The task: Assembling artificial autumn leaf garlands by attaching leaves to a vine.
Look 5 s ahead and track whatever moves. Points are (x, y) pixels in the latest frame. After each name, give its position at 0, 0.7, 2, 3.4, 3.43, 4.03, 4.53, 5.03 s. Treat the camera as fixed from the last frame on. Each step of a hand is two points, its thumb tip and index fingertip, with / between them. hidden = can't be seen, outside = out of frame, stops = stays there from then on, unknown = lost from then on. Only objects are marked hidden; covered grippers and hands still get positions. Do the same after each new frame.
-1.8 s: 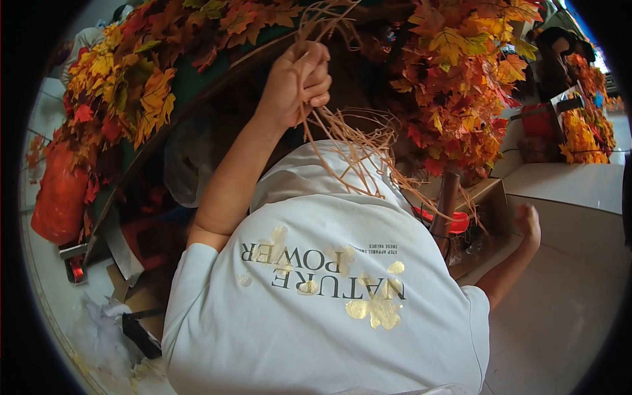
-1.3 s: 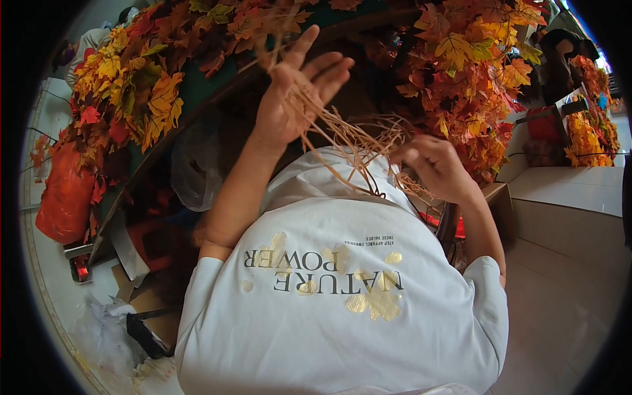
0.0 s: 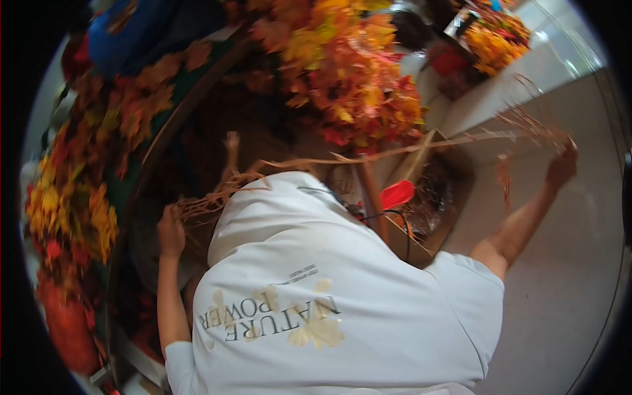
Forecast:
tangled bundle of brown vine stems: (252, 176) (77, 246) (231, 161) (232, 143) (233, 142) (245, 162) (237, 178) (229, 207)
left hand: (176, 209)/(178, 206) (290, 110)/outside (202, 184)/(202, 180) (263, 191)/(235, 135) (266, 185)/(238, 132) (201, 152)/(214, 148) (185, 163)/(193, 161) (176, 235)/(175, 232)

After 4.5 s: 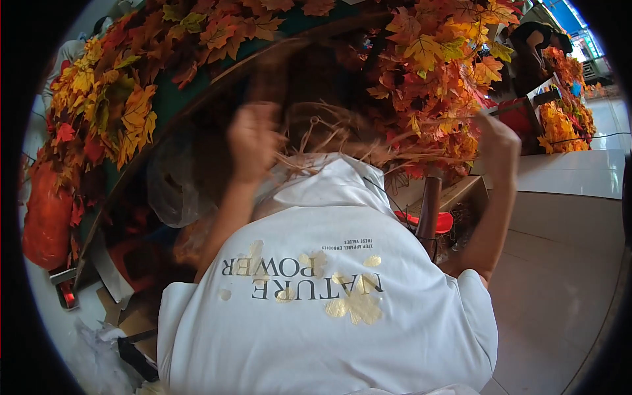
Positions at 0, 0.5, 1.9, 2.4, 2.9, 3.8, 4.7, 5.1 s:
tangled bundle of brown vine stems: (326, 148) (265, 162) (373, 129) (367, 126) (367, 126) hidden hidden hidden
single brown vine stem: hidden (515, 191) (513, 99) (517, 70) outside (69, 209) (89, 221) (136, 277)
left hand: (266, 105)/(271, 107) (201, 170)/(201, 166) (390, 98)/(400, 95) (422, 137)/(423, 137) outside unknown
right hand: (480, 126)/(476, 116) (590, 217)/(592, 209) unknown

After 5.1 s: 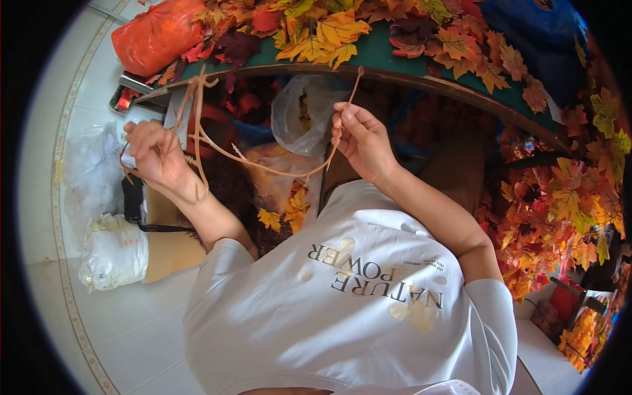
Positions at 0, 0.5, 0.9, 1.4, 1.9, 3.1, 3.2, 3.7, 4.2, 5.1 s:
single brown vine stem: (232, 156) (278, 156) (405, 153) (432, 67) (546, 133) (495, 13) (498, 6) (447, 119) (482, 121) (379, 136)
left hand: (128, 128)/(128, 137) (208, 145)/(235, 137) (365, 173)/(375, 176) (310, 133)/(318, 137) (288, 176)/(307, 157) (449, 105)/(451, 108) (428, 96)/(435, 96) (413, 71)/(426, 49) (476, 121)/(479, 118) (370, 70)/(366, 104)
right hand: (348, 109)/(336, 107) (380, 143)/(384, 125) (465, 74)/(408, 47) (517, 111)/(509, 90) (488, 142)/(479, 130) (514, 99)/(500, 95) (536, 105)/(524, 99) (568, 173)/(568, 168) (539, 119)/(553, 106) (589, 312)/(591, 308)

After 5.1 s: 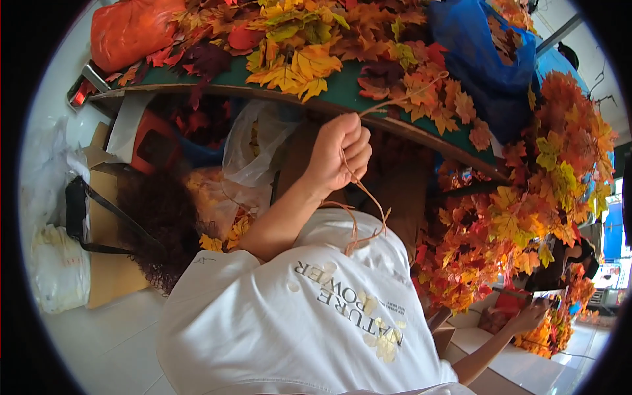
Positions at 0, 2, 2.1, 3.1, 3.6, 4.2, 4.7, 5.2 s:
single brown vine stem: (351, 173) (325, 126) (333, 142) (355, 116) (368, 119) (379, 126) (378, 129) (374, 126)
orange maple leaf sprig: hidden (411, 77) (411, 77) (390, 81) (375, 67) stops
left hand: (350, 112)/(341, 142) (320, 110)/(322, 102) (324, 108)/(326, 100) (352, 97)/(356, 89) (365, 87)/(366, 79) (382, 96)/(380, 82) (385, 100)/(383, 87) (381, 98)/(377, 84)
right hand: (541, 306)/(543, 303) (360, 93)/(370, 68) (356, 91)/(366, 67) (386, 68)/(381, 62) (406, 72)/(401, 71) (394, 91)/(393, 85) (395, 93)/(396, 89) (388, 96)/(390, 91)

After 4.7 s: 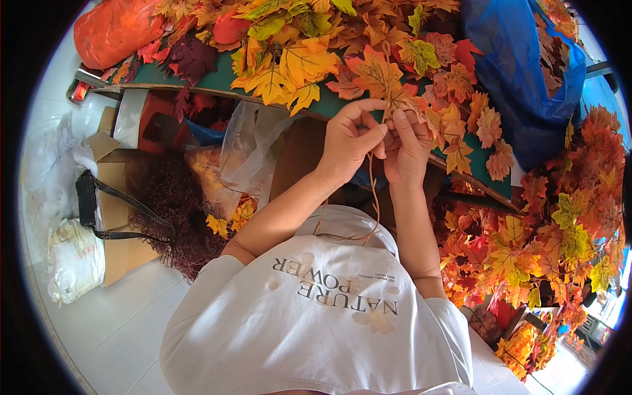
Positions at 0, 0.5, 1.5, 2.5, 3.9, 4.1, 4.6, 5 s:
single brown vine stem: (371, 163) (367, 158) (343, 183) (257, 177) (309, 161) (327, 165) (347, 164) (345, 150)
orange maple leaf sprig: (380, 79) (377, 83) (363, 123) (213, 126) (295, 63) (320, 64) (347, 68) (314, 83)
yellow-green maple leaf sprig: hidden hidden hidden outside (436, 32) (397, 63) (406, 112) (435, 120)
left hand: (384, 127)/(385, 107) (380, 123)/(378, 102) (336, 152)/(347, 147) (272, 152)/(271, 142) (330, 121)/(336, 120) (359, 112)/(364, 106) (373, 126)/(373, 123) (361, 129)/(361, 126)
right hand: (401, 114)/(403, 108) (391, 117)/(395, 110) (343, 127)/(345, 117) outside (442, 35)/(431, 44) (412, 64)/(403, 81) (378, 128)/(380, 123) (430, 126)/(426, 117)

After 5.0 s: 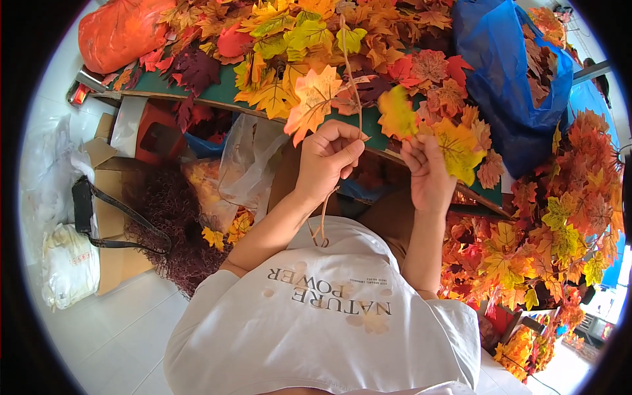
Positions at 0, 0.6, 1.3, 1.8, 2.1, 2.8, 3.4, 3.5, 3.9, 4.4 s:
single brown vine stem: (346, 163) (353, 168) (355, 171) (360, 171) (359, 172) (359, 173) (364, 178) stops
orange maple leaf sprig: (318, 99) (335, 109) (330, 110) (352, 116) (350, 116) (350, 117) (350, 121) (352, 122) (356, 125) (358, 125)
yellow-green maple leaf sprig: (430, 133) (396, 117) (397, 124) (407, 126) (407, 127) (404, 130) (405, 131) (406, 133) (411, 136) (414, 139)
left hand: (361, 142)/(361, 140) (372, 150)/(371, 133) (374, 149)/(373, 131) (380, 155)/(379, 137) (379, 155)/(378, 134) (379, 155)/(378, 135) (384, 161)/(385, 144) (386, 162)/(386, 145) (387, 164)/(387, 148) (389, 164)/(389, 150)
right hand: (425, 139)/(421, 131) (386, 141)/(387, 132) (384, 146)/(387, 138) (390, 146)/(391, 137) (390, 147)/(392, 140) (387, 149)/(389, 143) (399, 155)/(389, 150) stops

